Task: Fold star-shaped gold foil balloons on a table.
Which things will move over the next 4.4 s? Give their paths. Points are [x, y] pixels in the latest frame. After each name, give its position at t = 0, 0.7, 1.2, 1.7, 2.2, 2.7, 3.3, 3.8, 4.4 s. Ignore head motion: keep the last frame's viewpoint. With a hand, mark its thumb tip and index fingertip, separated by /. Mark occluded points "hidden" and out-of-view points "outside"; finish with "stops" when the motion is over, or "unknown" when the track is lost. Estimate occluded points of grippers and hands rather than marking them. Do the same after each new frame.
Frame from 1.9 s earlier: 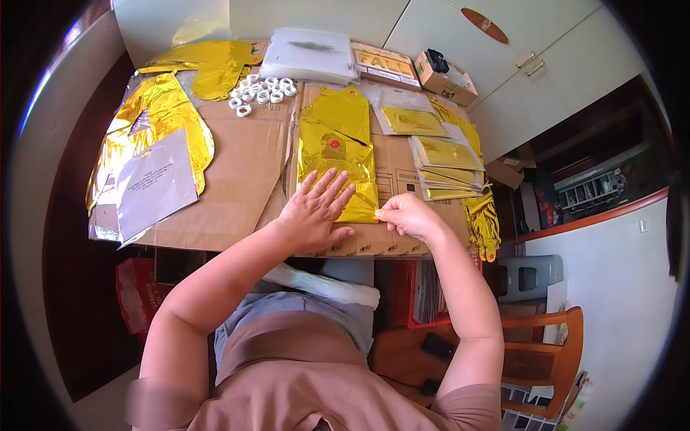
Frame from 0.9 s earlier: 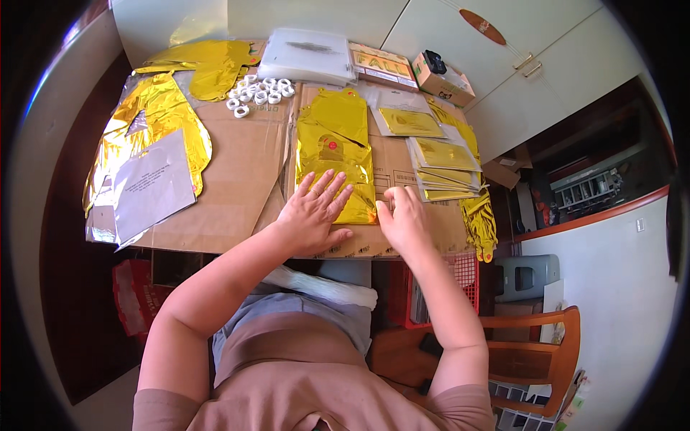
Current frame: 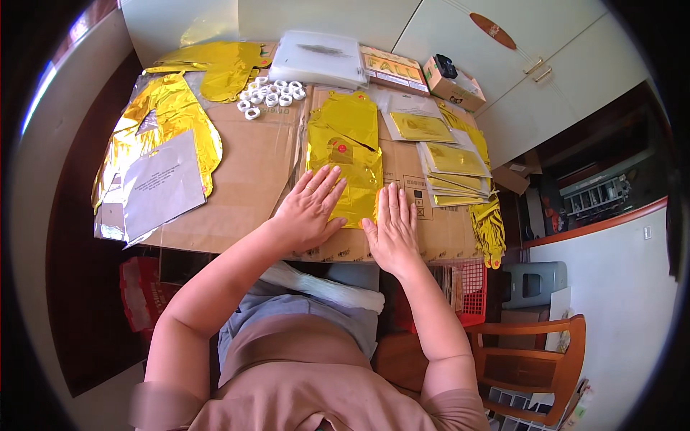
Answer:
gold foil balloon stack: [344, 159] [342, 198] [345, 193] [349, 180] [347, 182] [346, 188] [343, 187] [342, 187] [339, 214]
left hand: [341, 221]/[341, 179] [301, 276]/[322, 249] [302, 246]/[317, 227] [319, 196]/[306, 203] [316, 210]/[313, 208] [313, 232]/[319, 226] [305, 259]/[297, 224] [305, 261]/[291, 234] [298, 268]/[303, 249]
right hand: [364, 220]/[387, 188] [366, 276]/[384, 234] [387, 247]/[383, 233] [386, 221]/[392, 221] [384, 226]/[391, 225] [392, 229]/[387, 216] [381, 245]/[383, 248] [374, 251]/[379, 253] [371, 285]/[366, 276]

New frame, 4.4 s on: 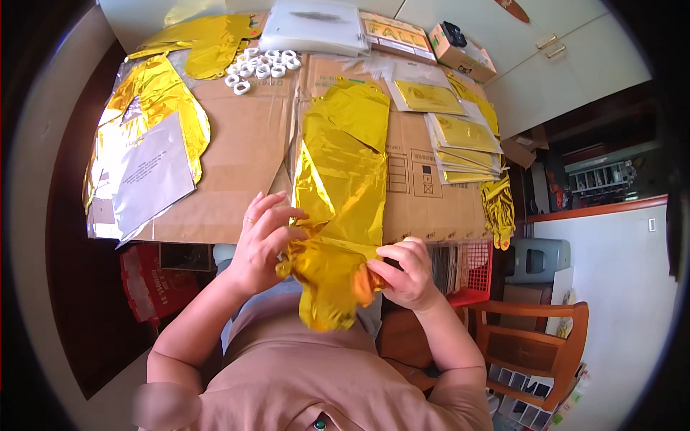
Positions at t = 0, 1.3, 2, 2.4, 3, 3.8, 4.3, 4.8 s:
gold foil balloon stack: [341, 194] [337, 187] [335, 177] [352, 125] [344, 139] stops
left hand: [298, 254]/[303, 234] [301, 244]/[311, 233] [307, 246]/[315, 233] [323, 190]/[332, 175] [315, 189]/[323, 178] [314, 187]/[322, 173] [314, 187]/[320, 173] [311, 182]/[317, 173]
right hand: [376, 270]/[371, 262] [397, 167]/[390, 170] [361, 110]/[362, 115] [380, 64]/[381, 72] [402, 191]/[402, 170] [390, 183]/[386, 177] stops

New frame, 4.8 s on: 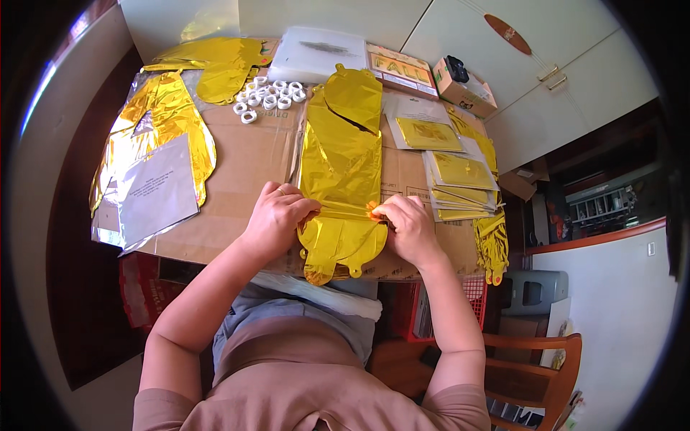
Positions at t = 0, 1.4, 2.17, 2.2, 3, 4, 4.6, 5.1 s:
gold foil balloon stack: [342, 175] [343, 147] stops
left hand: [308, 215]/[314, 206] [306, 202]/[304, 161] [305, 203]/[304, 154] [305, 203]/[304, 153] [353, 226]/[364, 191] [353, 224]/[350, 176] [356, 226]/[355, 177] [355, 226]/[357, 179]
right hand: [383, 220]/[378, 213] [374, 207]/[384, 214] [374, 206]/[384, 213] [375, 207]/[384, 214] [373, 208]/[383, 213] [382, 205]/[391, 210] [378, 189]/[384, 193] [381, 190]/[386, 195]

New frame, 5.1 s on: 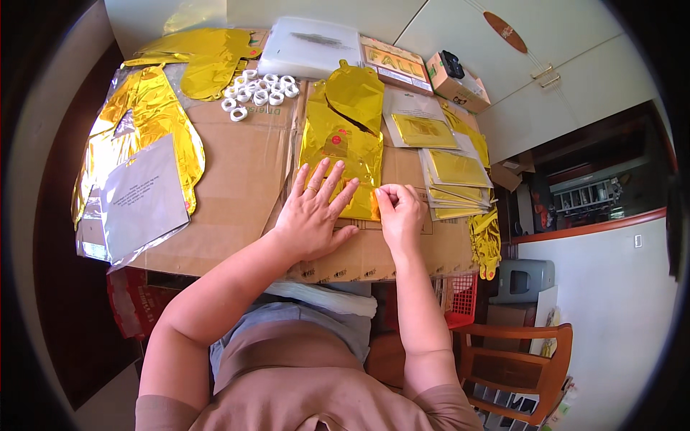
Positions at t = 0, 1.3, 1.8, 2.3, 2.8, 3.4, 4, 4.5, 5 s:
gold foil balloon stack: [343, 145] [340, 143] [341, 143] [341, 144] [346, 180] [353, 209] [354, 191] [352, 188] [346, 215]
left hand: [354, 228]/[354, 179] [361, 233]/[378, 197] [359, 233]/[378, 190] [336, 232]/[336, 181] [336, 284]/[341, 228] [307, 280]/[329, 257] [320, 225]/[307, 228] [321, 217]/[318, 216] [305, 275]/[319, 256]
right hand: [378, 189]/[384, 194] [367, 230]/[374, 211] [368, 232]/[375, 212] [366, 217]/[381, 194] [340, 273]/[361, 223] [376, 280]/[375, 260] [386, 227]/[386, 231] [387, 223]/[389, 230] [380, 274]/[376, 270]

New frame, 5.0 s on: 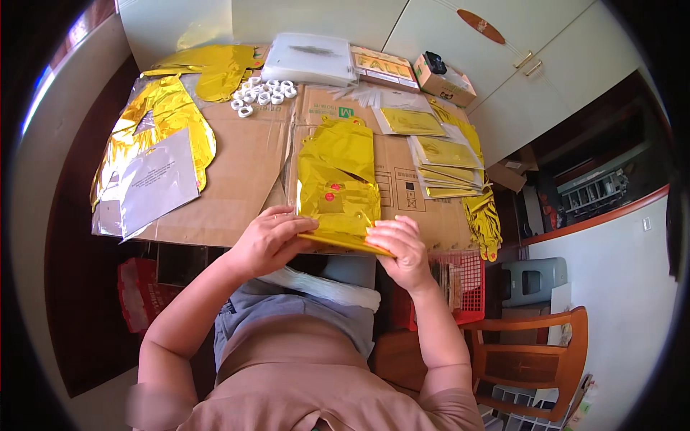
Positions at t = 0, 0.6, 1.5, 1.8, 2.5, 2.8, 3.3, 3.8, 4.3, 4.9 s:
gold foil balloon stack: [339, 189] [335, 207] [336, 214] [330, 217] [331, 196] [334, 183] [338, 173] stops
left hand: [302, 245]/[314, 224] [308, 263]/[327, 233] [348, 244]/[374, 238] [342, 242]/[365, 236] [335, 184]/[345, 171] [310, 169]/[314, 151] [303, 233]/[314, 207] [292, 203]/[304, 181] unknown
right hand: [375, 248]/[370, 242] [384, 271]/[376, 262] [385, 280]/[375, 270] [383, 279]/[372, 269] [372, 253]/[367, 243] [370, 245]/[364, 234] [378, 231]/[373, 220] [377, 236]/[364, 224] [388, 222]/[384, 204] [374, 208]/[372, 191]

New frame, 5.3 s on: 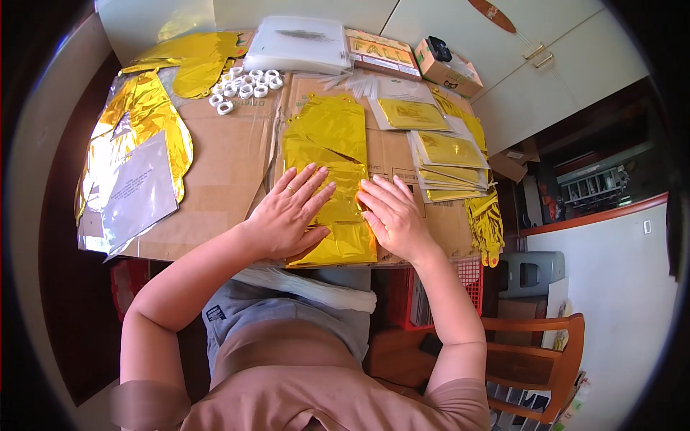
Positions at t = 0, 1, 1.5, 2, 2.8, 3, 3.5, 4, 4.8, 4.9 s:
left hand: [324, 231]/[331, 183] [332, 217]/[352, 194] [334, 215]/[352, 195] [335, 217]/[353, 194] [336, 217]/[352, 193] [338, 218]/[355, 194] [335, 214]/[347, 193] [335, 216]/[349, 187] stops
right hand: [366, 214]/[362, 195] [367, 206]/[365, 198] [385, 205]/[385, 197] [372, 188]/[371, 180] [353, 122]/[356, 125] [352, 120]/[356, 124] [356, 120]/[357, 119] [362, 119]/[360, 121] [350, 123]/[353, 123] [347, 119]/[349, 120]

